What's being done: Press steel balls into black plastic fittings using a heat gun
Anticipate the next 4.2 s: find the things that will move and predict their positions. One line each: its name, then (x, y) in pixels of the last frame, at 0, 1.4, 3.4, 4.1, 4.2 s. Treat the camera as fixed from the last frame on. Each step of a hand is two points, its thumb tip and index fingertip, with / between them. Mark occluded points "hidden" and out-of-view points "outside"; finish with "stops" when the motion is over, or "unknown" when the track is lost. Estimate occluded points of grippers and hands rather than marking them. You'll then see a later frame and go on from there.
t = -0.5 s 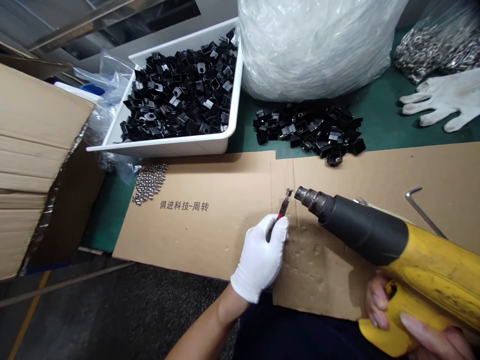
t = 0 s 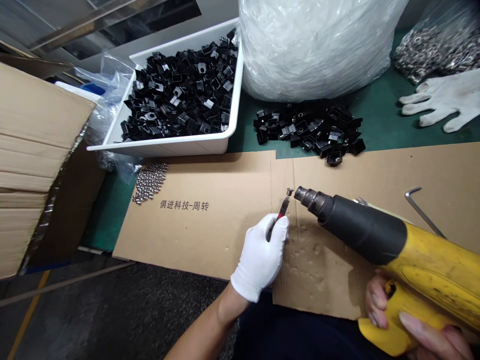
yellow heat gun: (409, 257) (408, 257) outside outside outside
red and black pliers: (281, 214) (281, 214) hidden (237, 207) (237, 207)
small steel insert: (289, 191) (290, 191) hidden (226, 181) (225, 182)
right hand: (406, 312)/(384, 291) (406, 315)/(384, 290) outside (292, 270)/(286, 238) (292, 269)/(286, 237)

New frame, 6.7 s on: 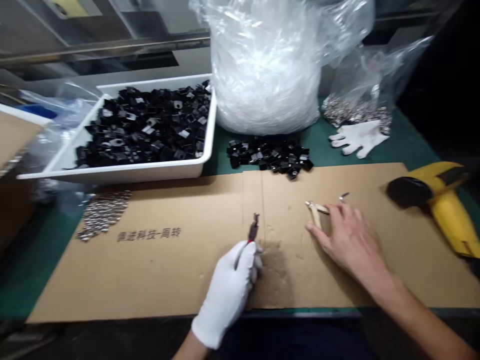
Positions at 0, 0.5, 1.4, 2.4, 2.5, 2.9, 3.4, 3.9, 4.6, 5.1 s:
cream-handled cutters: (318, 212) (272, 234) (271, 234) (271, 231) (271, 231) (271, 231) (272, 230) (272, 231) (275, 232) (276, 232)
left hand: (251, 244)/(259, 257) (249, 246)/(261, 260) (250, 248)/(261, 262) (251, 246)/(262, 264) (251, 246)/(263, 263) (251, 246)/(262, 264) (252, 248)/(262, 265) (252, 248)/(262, 267) (253, 249)/(260, 272) (256, 253)/(260, 274)
right hand: (310, 223)/(323, 209) (272, 241)/(266, 233) (268, 238)/(259, 231) (272, 233)/(262, 232) (271, 234)/(262, 230) (270, 234)/(261, 230) (272, 236)/(261, 230) (270, 235)/(264, 236) (273, 239)/(269, 244) (275, 240)/(274, 250)

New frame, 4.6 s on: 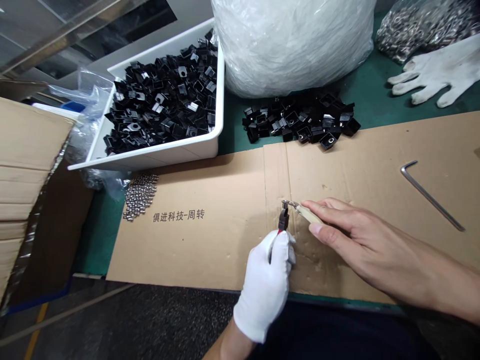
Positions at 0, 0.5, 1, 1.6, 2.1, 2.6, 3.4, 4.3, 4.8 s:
red and black pliers: (281, 229) (283, 231) (284, 231) (281, 227) (275, 232) (277, 241) (280, 242) (277, 249) (279, 252)
cream-handled cutters: (311, 216) (312, 216) (312, 215) (303, 214) (300, 212) (301, 222) (310, 224) (321, 218) (320, 233)
small steel insert: (285, 203) (286, 205) (286, 203) (279, 200) (272, 203) (276, 207) (282, 213) stops
left hand: (283, 233)/(292, 257) (287, 238)/(292, 259) (287, 235)/(295, 261) (284, 228)/(294, 245) (267, 230)/(291, 255) (267, 235)/(295, 270) (273, 240)/(294, 267) (267, 241)/(293, 287) (269, 244)/(296, 288)
right hand: (310, 225)/(302, 228) (312, 226)/(310, 236) (310, 223)/(313, 238) (301, 220)/(289, 223) (298, 218)/(282, 208) (298, 227)/(290, 236) (309, 234)/(306, 247) (314, 224)/(318, 237) (313, 238)/(320, 253)

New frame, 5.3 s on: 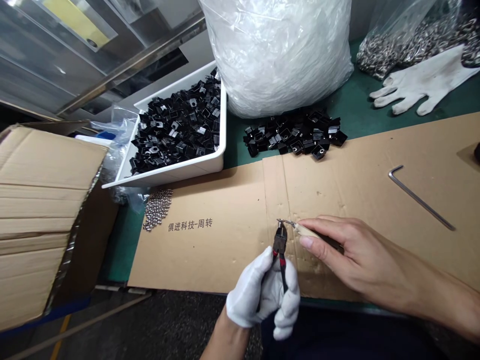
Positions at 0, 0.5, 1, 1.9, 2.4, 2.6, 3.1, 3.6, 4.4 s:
red and black pliers: (278, 254) (279, 255) (277, 256) (267, 255) (266, 259) (273, 252) (275, 246) stops
cream-handled cutters: (311, 234) (310, 235) (308, 235) (305, 234) (298, 236) (303, 236) (308, 239) (307, 243) (311, 243)
small steel insert: (280, 221) (281, 222) (279, 223) (270, 221) (270, 223) (273, 219) (279, 223) (280, 225) (283, 224)
left hand: (271, 247)/(292, 285) (272, 248)/(292, 287) (270, 250)/(287, 290) (264, 250)/(274, 290) (264, 253)/(268, 298) (264, 246)/(289, 281) (275, 250)/(285, 270) (275, 252)/(282, 257) (276, 250)/(283, 252)
right hand: (304, 239)/(314, 257) (304, 239)/(304, 256) (302, 237)/(304, 255) (301, 238)/(287, 226) (294, 242)/(285, 237) (301, 242)/(286, 228) (305, 247)/(292, 229) (302, 245)/(311, 277) (307, 243)/(321, 277)

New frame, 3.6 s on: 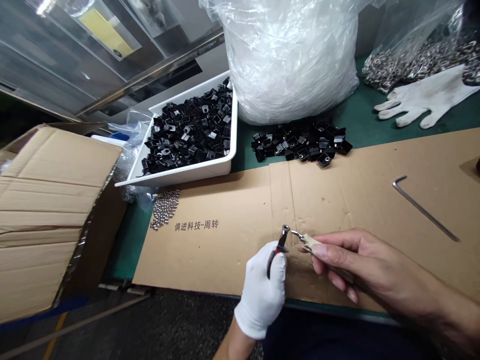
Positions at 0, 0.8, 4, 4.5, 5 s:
red and black pliers: (279, 248) (281, 246) (132, 248) (134, 245) (185, 246)
cream-handled cutters: (314, 246) (318, 246) hidden hidden (263, 217)
small steel insert: (286, 228) (289, 227) (146, 239) hidden hidden
left hand: (281, 254)/(288, 260) (283, 252)/(288, 255) (137, 248)/(128, 256) (127, 251)/(119, 252) (186, 251)/(183, 248)

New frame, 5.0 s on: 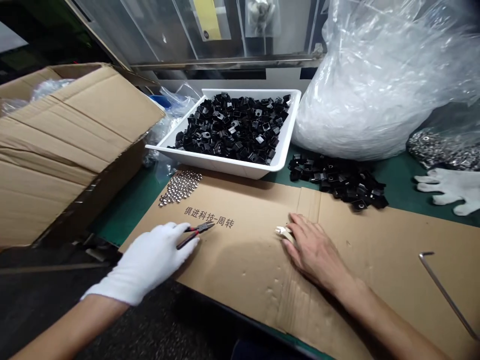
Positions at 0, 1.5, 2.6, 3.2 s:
red and black pliers: (193, 232) (261, 232) (338, 190) (341, 269)
cream-handled cutters: (287, 235) (362, 267) (371, 276) hidden
black plastic fitting: hidden hidden (346, 188) (369, 261)
left hand: (195, 239)/(189, 233) (253, 241)/(256, 233) (334, 186)/(324, 187) (345, 292)/(341, 297)
right hand: (286, 244)/(284, 235) (358, 266)/(358, 255) (368, 273)/(365, 259) (385, 281)/(392, 253)

